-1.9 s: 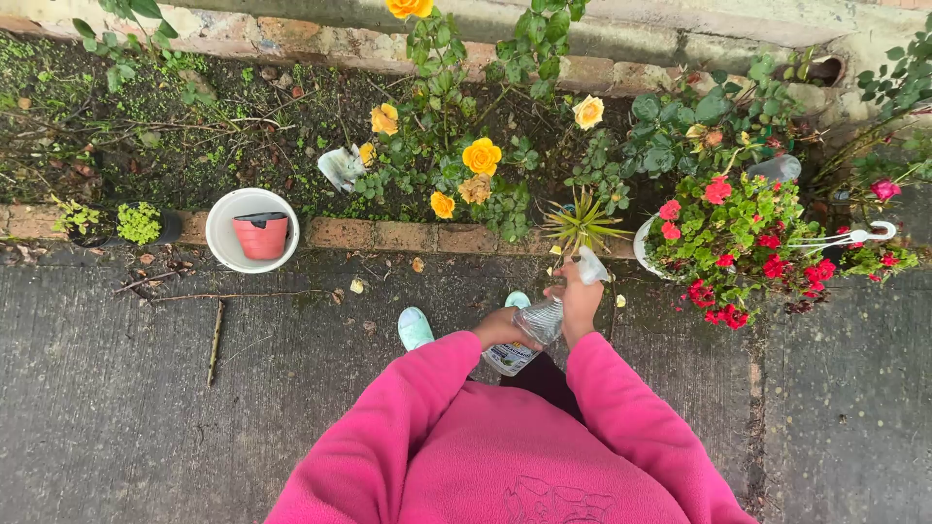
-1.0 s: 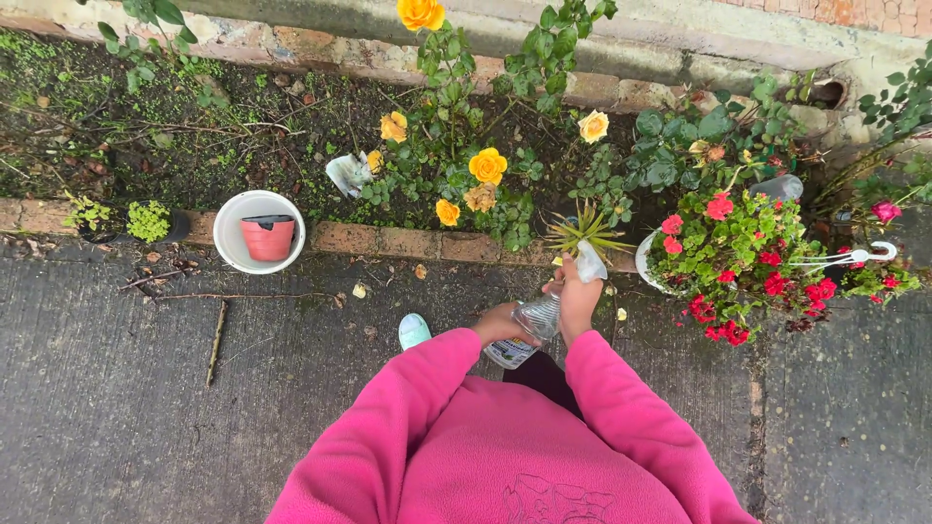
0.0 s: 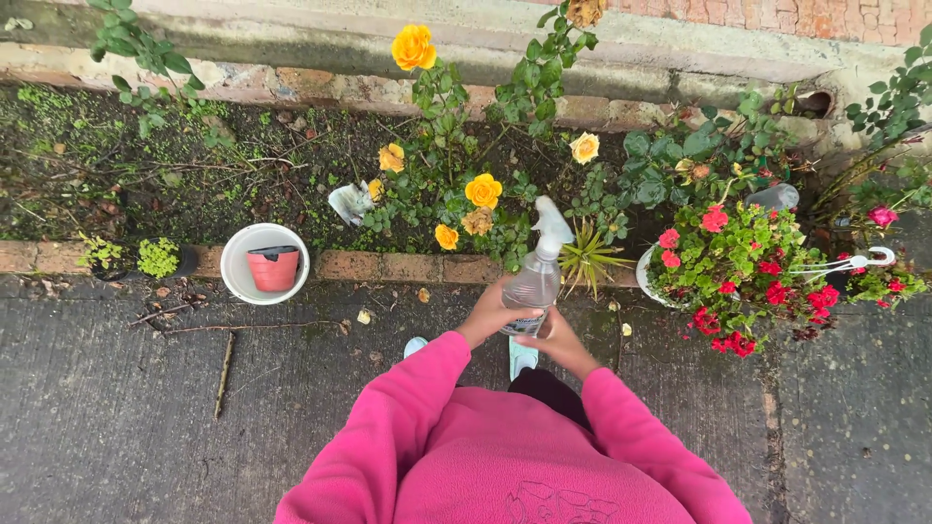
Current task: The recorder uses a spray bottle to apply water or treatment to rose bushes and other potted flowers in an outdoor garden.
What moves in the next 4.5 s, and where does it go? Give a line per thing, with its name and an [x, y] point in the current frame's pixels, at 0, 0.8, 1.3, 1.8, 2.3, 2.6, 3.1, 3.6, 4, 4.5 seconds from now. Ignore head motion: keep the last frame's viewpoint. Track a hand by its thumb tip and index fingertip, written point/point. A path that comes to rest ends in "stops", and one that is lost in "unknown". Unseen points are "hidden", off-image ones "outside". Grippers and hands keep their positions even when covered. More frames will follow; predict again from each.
clear plastic spray bottle with white trigger: [534, 281] [495, 290] [481, 281] [497, 278] [517, 264] [524, 258] [542, 241] [550, 230] [555, 221] [558, 221]
left hand: [538, 313]/[533, 286] [530, 255]/[507, 228] [511, 237]/[489, 235] [537, 232]/[515, 215] [554, 219]/[532, 211] [564, 211]/[545, 207] [596, 195]/[577, 192] [605, 186]/[587, 188] [623, 179]/[604, 172] [627, 183]/[612, 172]
right hand: [517, 340]/[528, 300] [465, 342]/[488, 318] [456, 336]/[475, 311] [469, 329]/[480, 306] [492, 315]/[493, 298] [498, 314]/[504, 300] [519, 293]/[520, 273] [529, 273]/[528, 255] [530, 259]/[530, 246] [531, 259]/[532, 247]

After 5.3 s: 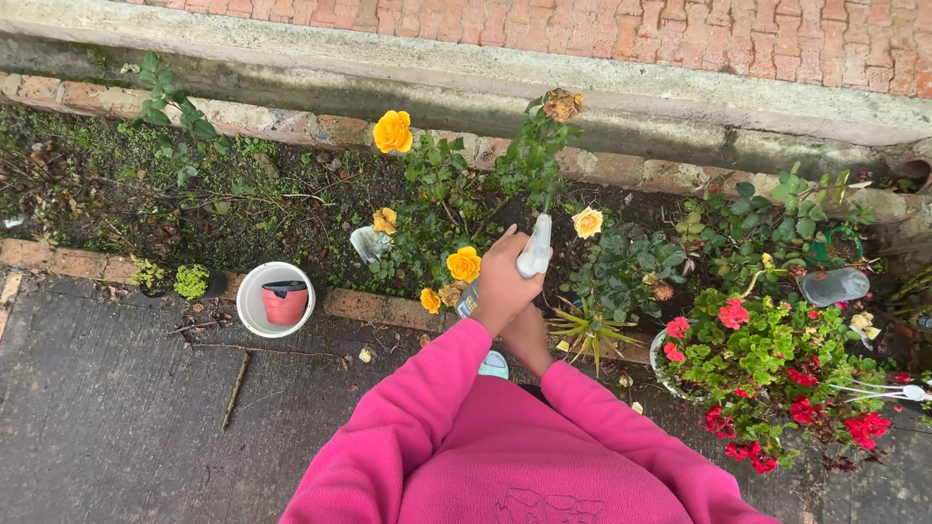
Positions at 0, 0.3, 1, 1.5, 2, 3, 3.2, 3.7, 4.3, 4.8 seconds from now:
clear plastic spray bottle with white trigger: [499, 282] [500, 281] [501, 290] [493, 292] [488, 298] [492, 304] [488, 304] [476, 305] [441, 280] [416, 270]
left hand: [549, 255]/[538, 251] [550, 256]/[540, 252] [545, 268]/[541, 259] [538, 267]/[528, 259] [532, 264]/[516, 254] [536, 273]/[520, 268] [533, 271]/[515, 260] [495, 258]/[478, 262] [442, 222]/[429, 229] [423, 217]/[405, 226]
right hand: [484, 313]/[494, 300] [485, 313]/[493, 296] [478, 325]/[488, 309] [470, 332]/[477, 310] [471, 350]/[470, 329] [474, 350]/[473, 332] [472, 349]/[470, 334] [462, 344]/[470, 331] [439, 317]/[449, 297] [414, 310]/[426, 292]

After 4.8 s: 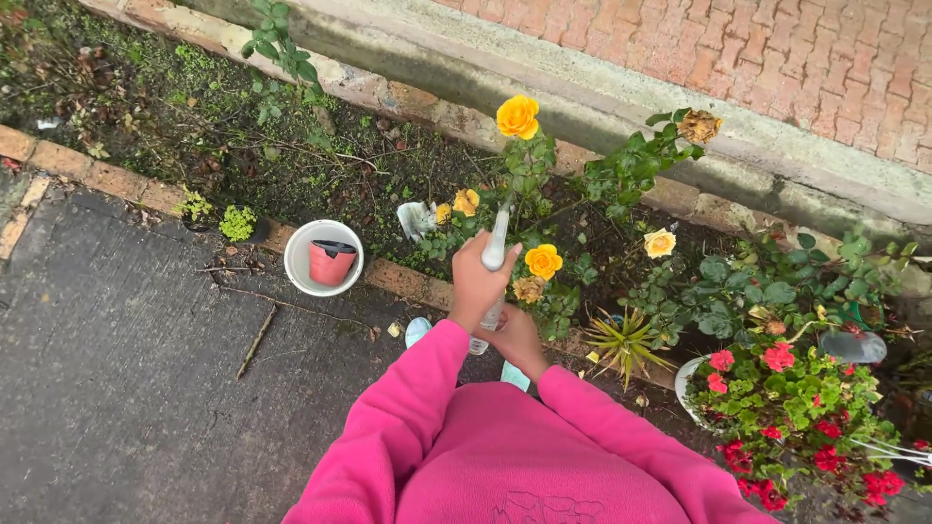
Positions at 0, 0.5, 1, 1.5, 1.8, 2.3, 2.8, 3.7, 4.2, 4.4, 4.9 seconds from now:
clear plastic spray bottle with white trigger: [488, 294] [484, 294] [488, 294] [477, 289] [493, 295] [524, 291] [536, 301] [528, 298] [518, 293] [504, 286] [498, 292]
left hand: [519, 247]/[497, 252] [513, 248]/[494, 253] [519, 251]/[511, 243] [505, 242]/[493, 243] [519, 251]/[504, 254] [522, 325]/[492, 261] [524, 354]/[517, 319] [532, 350]/[521, 315] [520, 343]/[521, 313] [503, 337]/[507, 306] [492, 341]/[500, 310]
right hand: [471, 331]/[481, 314] [470, 329]/[484, 309] [471, 327]/[474, 317] [465, 325]/[467, 314] [480, 332]/[485, 322] [513, 323]/[513, 311] [562, 249]/[556, 232] [544, 235]/[532, 242] [532, 229]/[519, 239] [516, 222]/[505, 226] [516, 229]/[509, 236]

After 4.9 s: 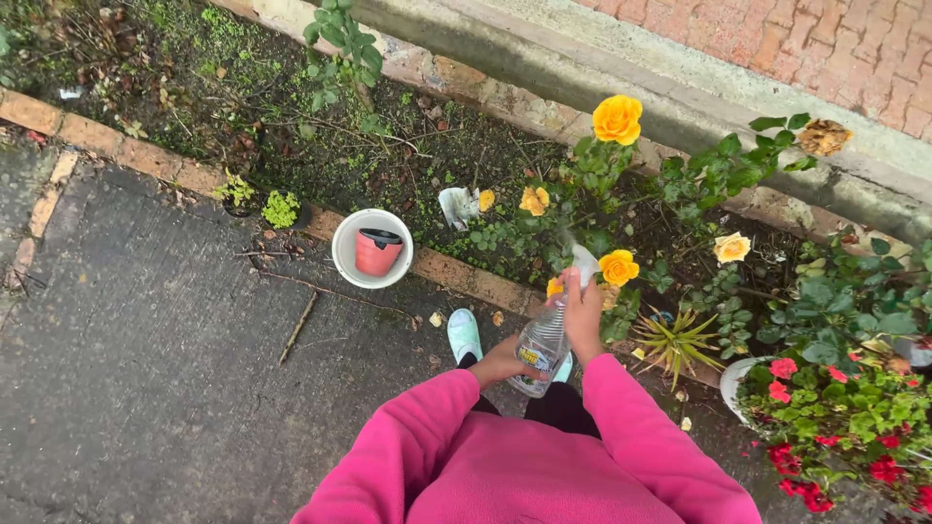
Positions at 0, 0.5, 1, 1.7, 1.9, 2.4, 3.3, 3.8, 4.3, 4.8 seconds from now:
clear plastic spray bottle with white trigger: [550, 330] [558, 339] [565, 367] [561, 382] [559, 387] [537, 377] [521, 359] stops
left hand: [543, 380]/[548, 345] [548, 387]/[554, 364] [557, 415]/[564, 378] [548, 426]/[552, 395] [545, 432]/[548, 401] [523, 420]/[521, 382] [509, 400]/[514, 364] [510, 398]/[506, 358] stops
right hand: [576, 271]/[564, 273] [589, 279]/[577, 289] [591, 310]/[584, 305] [596, 325]/[582, 332] [594, 332]/[582, 341] [574, 323]/[565, 323] [556, 302]/[548, 299] [561, 303]/[548, 317] stops

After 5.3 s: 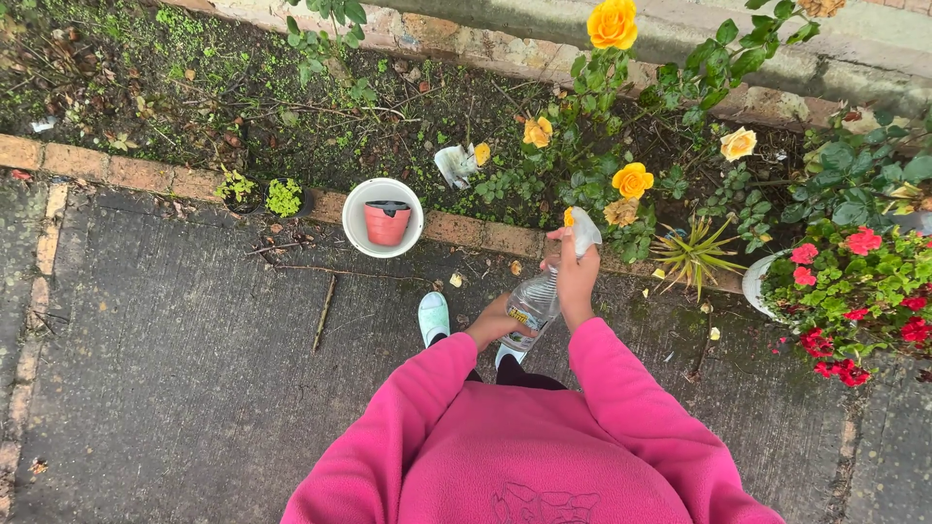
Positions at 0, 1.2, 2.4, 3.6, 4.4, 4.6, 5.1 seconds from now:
clear plastic spray bottle with white trigger: [540, 294] [557, 326] [550, 339] [553, 350] [546, 323] [543, 312] [547, 280]
left hand: [533, 335]/[522, 305] [535, 357]/[527, 325] [526, 371]/[526, 341] [525, 376]/[524, 343] [528, 358]/[536, 335] [529, 349]/[534, 324] [534, 318]/[531, 286]
right hand: [571, 229]/[559, 234] [609, 273]/[593, 281] [605, 291]/[589, 301] [619, 311]/[602, 314] [597, 269]/[586, 270] [589, 253]/[574, 264] [587, 217]/[571, 234]

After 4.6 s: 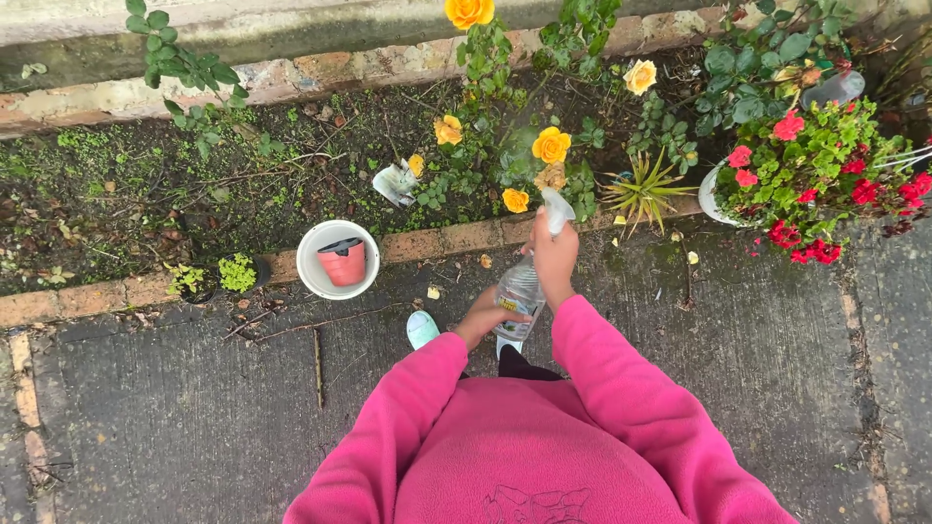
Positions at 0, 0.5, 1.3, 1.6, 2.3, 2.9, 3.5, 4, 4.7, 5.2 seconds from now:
clear plastic spray bottle with white trigger: [526, 282] [515, 250] [526, 232] [526, 239] [525, 256] [530, 261] [532, 266] [541, 274] [577, 280] [587, 281]
left hand: [529, 321]/[525, 297] [520, 291]/[507, 263] [531, 273]/[521, 240] [532, 281]/[517, 247] [525, 295]/[514, 260] [528, 301]/[515, 266] [524, 306]/[515, 272] [531, 311]/[519, 273] [555, 313]/[547, 276] [563, 316]/[556, 275]
right hand: [541, 210]/[534, 226] [522, 177]/[516, 199] [537, 160]/[530, 179] [536, 169]/[530, 182] [538, 193]/[549, 171] [544, 204]/[556, 182] [552, 206]/[551, 208] [571, 216]/[573, 209] [623, 225]/[622, 227] [636, 226]/[635, 232]

